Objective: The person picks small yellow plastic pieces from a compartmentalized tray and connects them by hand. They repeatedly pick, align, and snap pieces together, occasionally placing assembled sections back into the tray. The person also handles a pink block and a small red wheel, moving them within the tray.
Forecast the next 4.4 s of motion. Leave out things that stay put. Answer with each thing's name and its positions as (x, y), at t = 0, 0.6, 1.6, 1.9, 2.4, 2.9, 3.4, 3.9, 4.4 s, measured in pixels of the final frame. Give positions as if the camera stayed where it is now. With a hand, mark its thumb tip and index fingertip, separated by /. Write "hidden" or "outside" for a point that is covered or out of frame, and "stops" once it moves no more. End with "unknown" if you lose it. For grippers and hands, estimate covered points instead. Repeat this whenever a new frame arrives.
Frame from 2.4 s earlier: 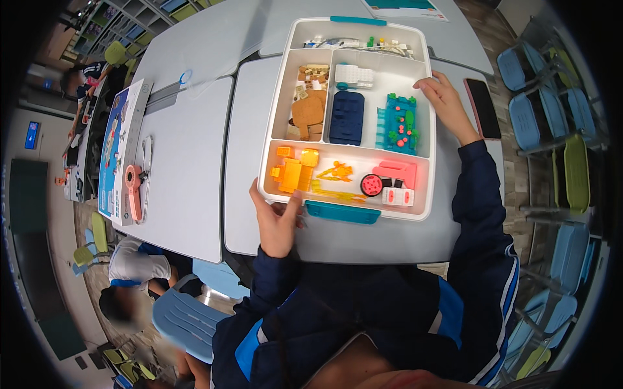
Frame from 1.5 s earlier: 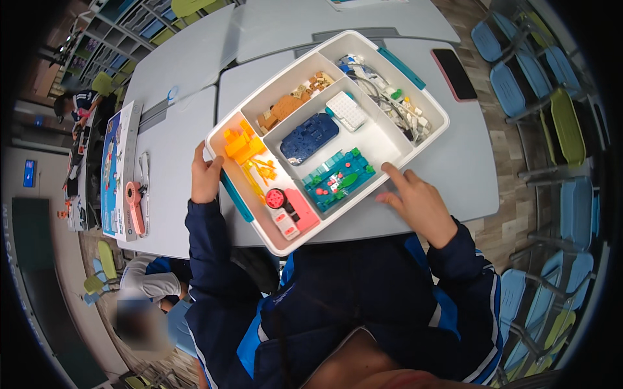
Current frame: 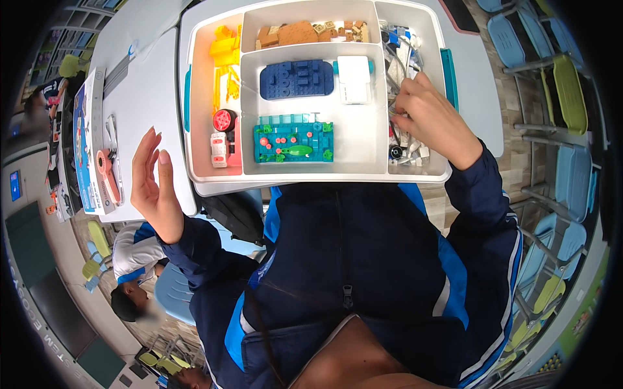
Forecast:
yellow rubber band: hidden hidden (474, 137) (474, 146) (440, 161) (390, 160) (293, 116) (245, 100) hidden
yellow rubber band: hidden hidden hidden hidden (424, 141) (387, 158) (290, 115) (243, 99) hidden
left hand: (162, 151)/(151, 132) (353, 92)/(366, 78) (417, 131)/(409, 126) (417, 141)/(413, 134) (407, 151)/(411, 141) (362, 178)/(368, 163) (216, 94)/(218, 92) (236, 93)/(239, 93) (227, 92)/(227, 91)
right hand: (403, 119)/(403, 110) (394, 119)/(394, 111) (473, 144)/(475, 140) (473, 152)/(475, 150) (456, 167)/(451, 160) (411, 157)/(405, 149) (399, 138)/(396, 130) (412, 139)/(411, 131) (450, 145)/(453, 135)

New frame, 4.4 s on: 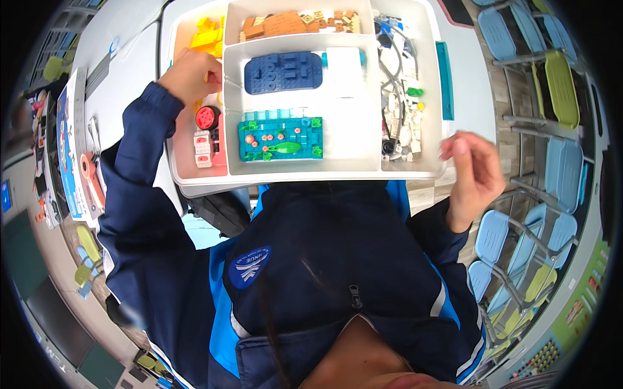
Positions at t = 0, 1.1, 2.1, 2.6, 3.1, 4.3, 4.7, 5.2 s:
minifigure with yellow head, white torso and navy legs: (417, 115) (456, 152) (456, 136) (455, 141) (420, 167) (220, 73) (238, 64) (246, 73)
green minifigure: (416, 92) (445, 139) (424, 135) (422, 133) stops
long white building beam: (406, 122) (439, 150) (408, 135) (421, 119) (408, 117) stops
left hand: (214, 84)/(214, 82) (422, 174)/(434, 138) (400, 148)/(416, 125) (419, 133)/(416, 100) (413, 166)/(412, 185) (174, 144)/(197, 139) (148, 186)/(166, 176) (145, 188)/(161, 178)
right hand: (451, 141)/(455, 131) (456, 153)/(450, 146) (456, 136)/(448, 128) (454, 141)/(448, 129) (419, 173)/(426, 157) (231, 56)/(225, 54) (236, 45)/(233, 46) (245, 50)/(245, 52)

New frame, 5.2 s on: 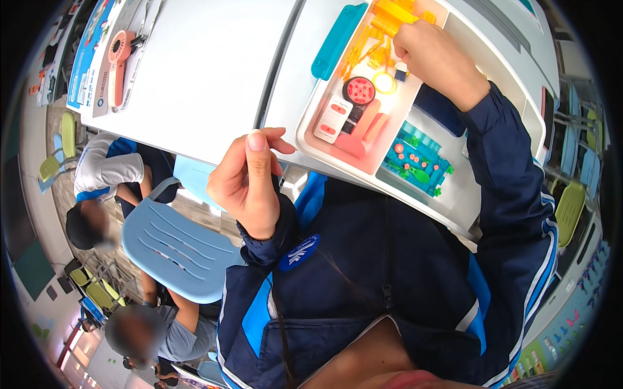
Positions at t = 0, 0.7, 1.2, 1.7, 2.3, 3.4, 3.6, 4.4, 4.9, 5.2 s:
green minifigure: (515, 229) (515, 229) (515, 229) (515, 229) (515, 229) (516, 238) (519, 237) (495, 248) (477, 244) (456, 194)
long white building beam: (498, 203) (498, 203) (498, 203) (487, 196) (485, 198) (493, 199) stops
left hand: (255, 132)/(276, 128) (359, 78)/(392, 77) (359, 65)/(384, 64) (345, 81)/(369, 63) (353, 160)/(355, 139) (485, 211)/(494, 200) (483, 225)/(495, 206) (477, 238)/(489, 232) (453, 247)/(467, 242) (417, 211)/(427, 211)
right hand: (413, 51)/(413, 53) (557, 146)/(559, 136) (539, 247)/(543, 241) (500, 194)/(495, 189) (492, 211)/(491, 207) (503, 236)/(507, 223) (502, 234)/(511, 221) (481, 248)/(494, 241) (478, 238)/(484, 231) (465, 183)/(460, 179)

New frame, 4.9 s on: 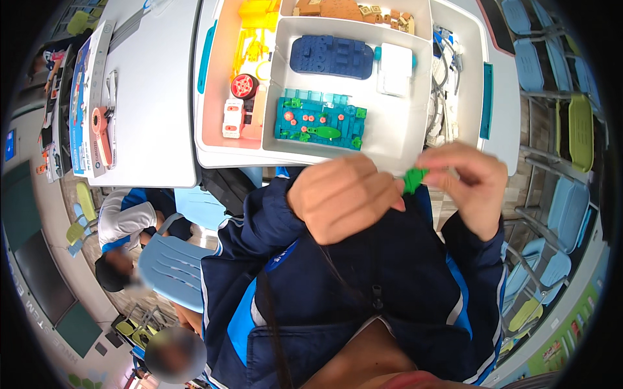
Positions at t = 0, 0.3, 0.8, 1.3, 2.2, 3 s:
green minifigure: (414, 180) (387, 137) (387, 126) stops
left hand: (396, 197)/(395, 182) (319, 167)/(311, 160) (294, 167)/(290, 162) (268, 147)/(282, 165) (217, 157)/(233, 163) (196, 158)/(197, 155)
right hand: (427, 175)/(427, 163) (399, 121)/(387, 119) (411, 118)/(396, 114) (495, 113)/(496, 100) (386, 155)/(397, 129) (517, 115)/(501, 99)

